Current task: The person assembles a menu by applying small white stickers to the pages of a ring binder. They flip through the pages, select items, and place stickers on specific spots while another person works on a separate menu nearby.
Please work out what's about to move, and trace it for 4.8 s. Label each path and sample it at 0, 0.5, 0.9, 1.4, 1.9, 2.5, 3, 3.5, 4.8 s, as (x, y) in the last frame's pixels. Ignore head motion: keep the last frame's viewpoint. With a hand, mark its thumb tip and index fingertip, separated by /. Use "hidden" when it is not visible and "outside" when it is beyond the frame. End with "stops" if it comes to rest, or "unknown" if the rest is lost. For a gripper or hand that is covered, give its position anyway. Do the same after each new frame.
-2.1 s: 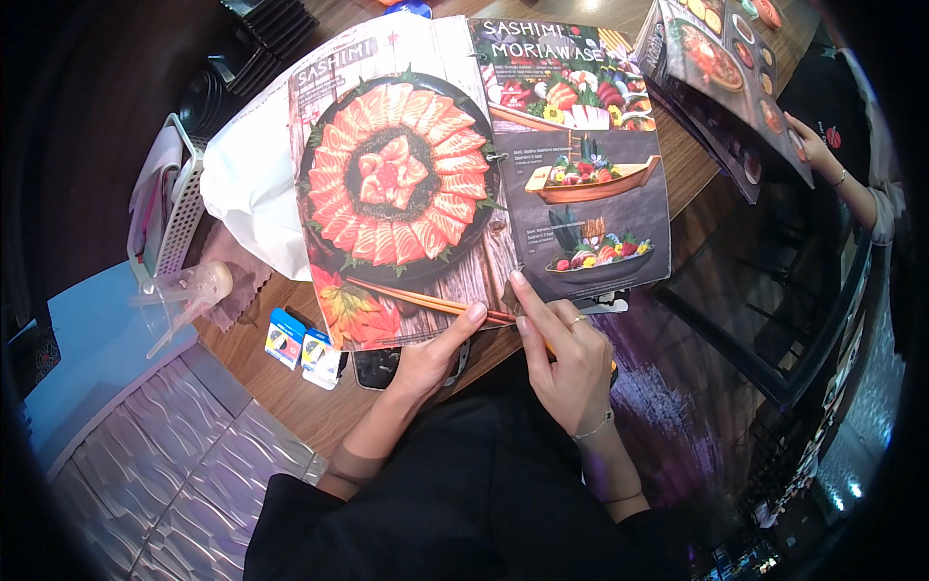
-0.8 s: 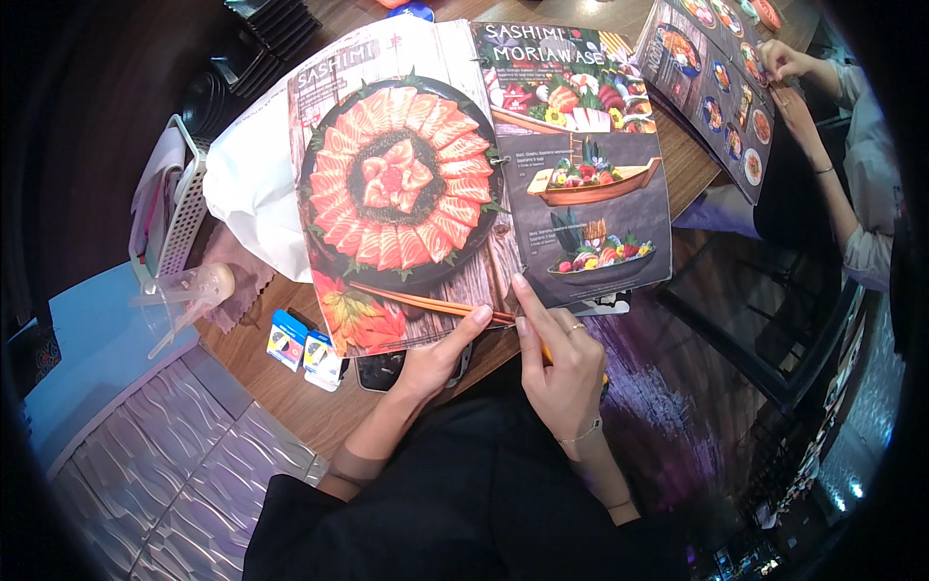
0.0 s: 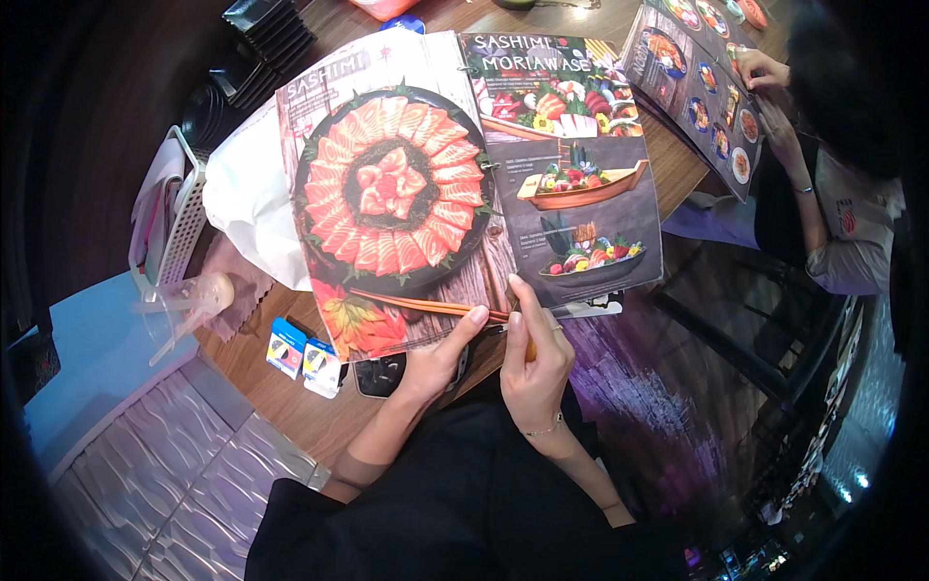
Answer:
yellow utility knife: (528, 349) (521, 366) (542, 356) (525, 401) (523, 407) (566, 381) (586, 372) (673, 220) (599, 151)
white sticker roll strip: hidden hidden hidden (441, 371) (441, 371) (441, 371) (441, 371) (444, 364) (505, 370)
left hand: (476, 314)/(480, 299) (478, 310)/(487, 300) (471, 321)/(486, 308) (447, 372)/(446, 342) (449, 366)/(446, 356) (285, 328)/(284, 324) (301, 319)/(294, 321) (444, 395)/(441, 351) (515, 400)/(517, 330)
right hand: (514, 314)/(518, 276) (542, 305)/(528, 272) (575, 310)/(561, 268) (524, 373)/(481, 331) (518, 376)/(471, 344) (578, 341)/(536, 297) (609, 330)/(575, 284) (662, 211)/(700, 183) (531, 392)/(554, 322)

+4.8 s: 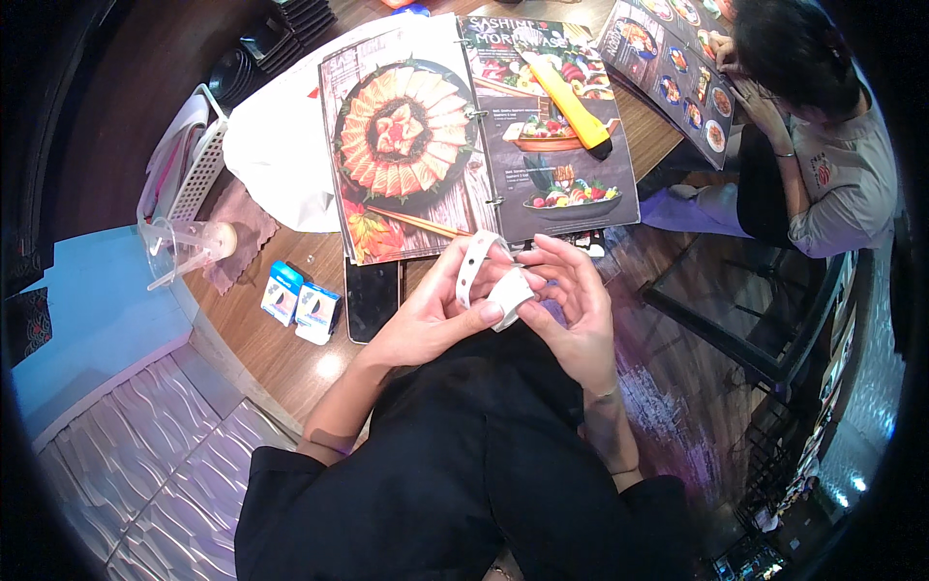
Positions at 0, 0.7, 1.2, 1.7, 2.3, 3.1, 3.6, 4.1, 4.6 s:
white sticker roll strip: (492, 282) (543, 298) (547, 322) (540, 309) (529, 325) (522, 330) (521, 326) (517, 324) (535, 295)
left hand: (502, 309)/(503, 246) (545, 322)/(555, 275) (546, 333)/(548, 305) (542, 315)/(547, 272) (539, 316)/(547, 296) (544, 313)/(542, 271) (547, 310)/(549, 271) (545, 310)/(545, 274) (534, 293)/(539, 255)
right hand: (518, 309)/(537, 241) (552, 309)/(580, 293) (569, 320)/(586, 293) (573, 308)/(594, 288) (585, 324)/(579, 325) (562, 333)/(572, 311) (560, 328)/(563, 319) (558, 327)/(563, 319) (550, 332)/(556, 310)

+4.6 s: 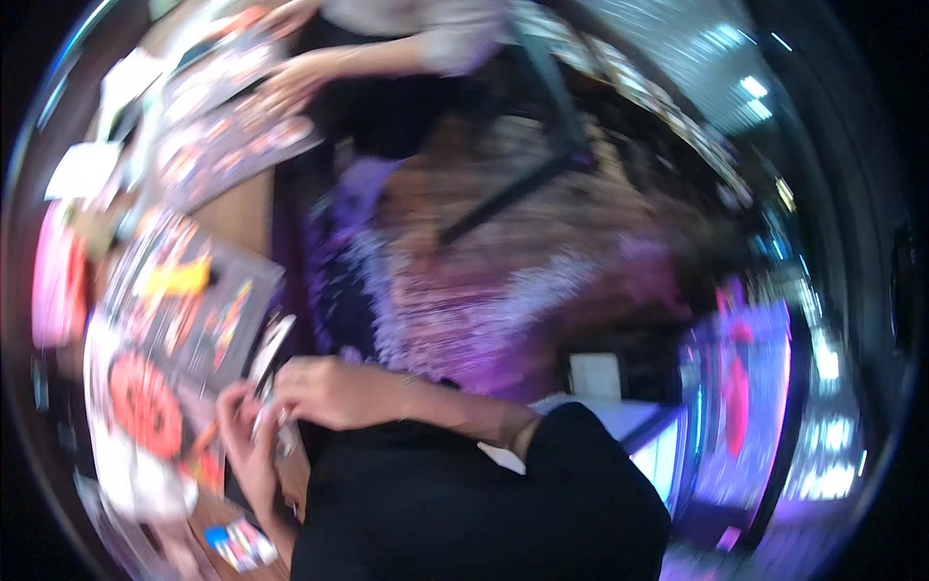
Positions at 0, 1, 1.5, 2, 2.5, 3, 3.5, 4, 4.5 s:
white sticker roll strip: (266, 414) (284, 415) (280, 442) (267, 434) (260, 458) (257, 463) stops
left hand: (271, 410)/(250, 386) (287, 402)/(272, 381) (275, 435)/(267, 432) (269, 443)/(256, 444) (268, 463)/(262, 461) (244, 460)/(238, 435) (243, 459)/(240, 431) (251, 456)/(247, 423) (244, 472)/(242, 431)
right hand: (297, 421)/(282, 407) (308, 412)/(300, 406) (282, 406)/(276, 403) (257, 393)/(254, 389) (253, 379)/(251, 374) (249, 383)/(249, 378) (237, 394)/(235, 391) (234, 407)/(233, 405) (240, 422)/(238, 417)

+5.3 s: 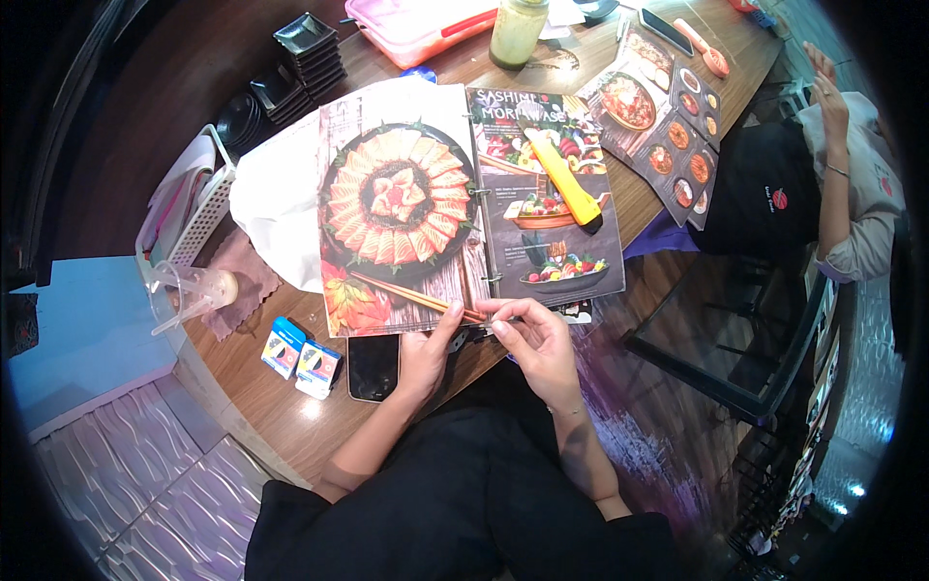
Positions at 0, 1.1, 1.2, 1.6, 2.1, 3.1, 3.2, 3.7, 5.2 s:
right hand: (496, 325)/(494, 321) (493, 282)/(494, 280) (494, 282)/(495, 280) (491, 278)/(494, 278) (493, 281)/(495, 281) (495, 277)/(498, 275) (497, 274)/(499, 273) (502, 264)/(493, 270) (489, 271)/(489, 276)

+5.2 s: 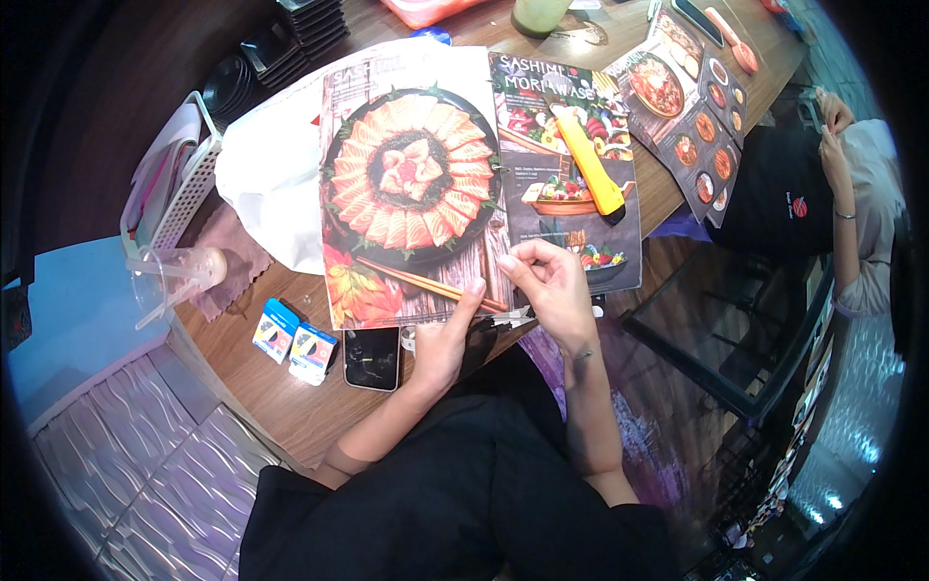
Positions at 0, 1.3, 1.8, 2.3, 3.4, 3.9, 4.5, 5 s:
menu page with salmon sashimi platter photo: (414, 183) (451, 166) (575, 188) (574, 189) (575, 192) (572, 191) stops
white sticker roll strip: (408, 338) (408, 338) (408, 338) (408, 338) (408, 338) (408, 338) (428, 336) (430, 342)
left hand: (474, 285)/(473, 272) (541, 333)/(526, 277) (492, 286)/(474, 241) (506, 255)/(472, 203) (490, 262)/(460, 209) (459, 258)/(451, 216) (430, 356)/(415, 322) (428, 350)/(415, 330)
right hand: (502, 257)/(501, 262) (515, 299)/(512, 260) (532, 289)/(520, 292) (522, 287)/(508, 308) (515, 289)/(500, 307) (514, 292)/(499, 309) (469, 354)/(469, 342) (449, 343)/(448, 326)

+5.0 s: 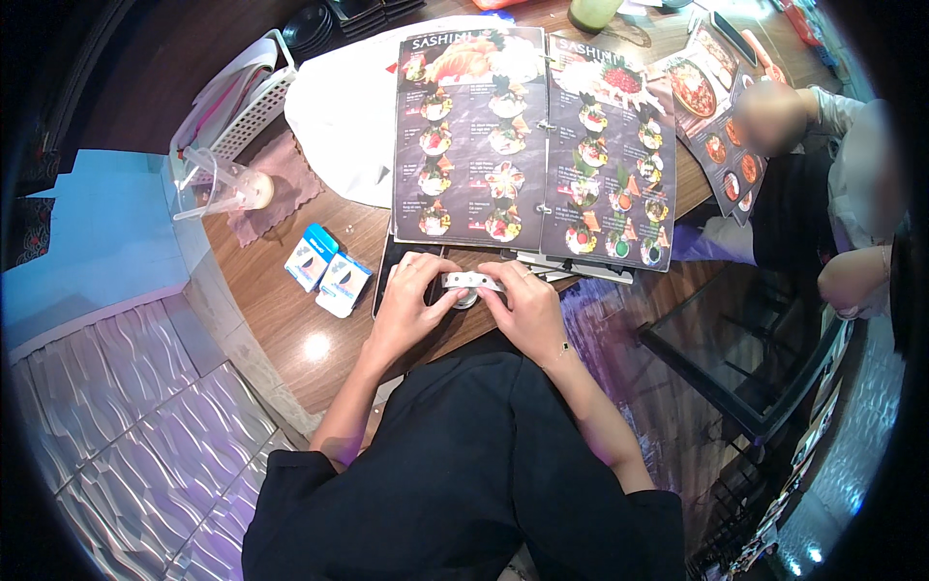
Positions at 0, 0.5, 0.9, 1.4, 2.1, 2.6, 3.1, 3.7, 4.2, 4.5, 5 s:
left hand: (463, 294)/(453, 272) (458, 282)/(456, 272) (461, 274)/(461, 263) (452, 298)/(450, 290) (444, 294)/(441, 288) (433, 282)/(429, 282) (441, 280)/(445, 282) (498, 284)/(502, 289) (541, 233)/(527, 192) (545, 233)/(520, 183) (539, 232)/(518, 179)
right hand: (485, 289)/(487, 270) (486, 297)/(491, 275) (480, 291)/(476, 285) (467, 293)/(461, 286) (457, 293)/(456, 287) (462, 289)/(462, 284) (484, 296)/(478, 276) (521, 292)/(519, 283) (574, 234)/(578, 228) (567, 227)/(570, 223) (556, 221)/(562, 219)

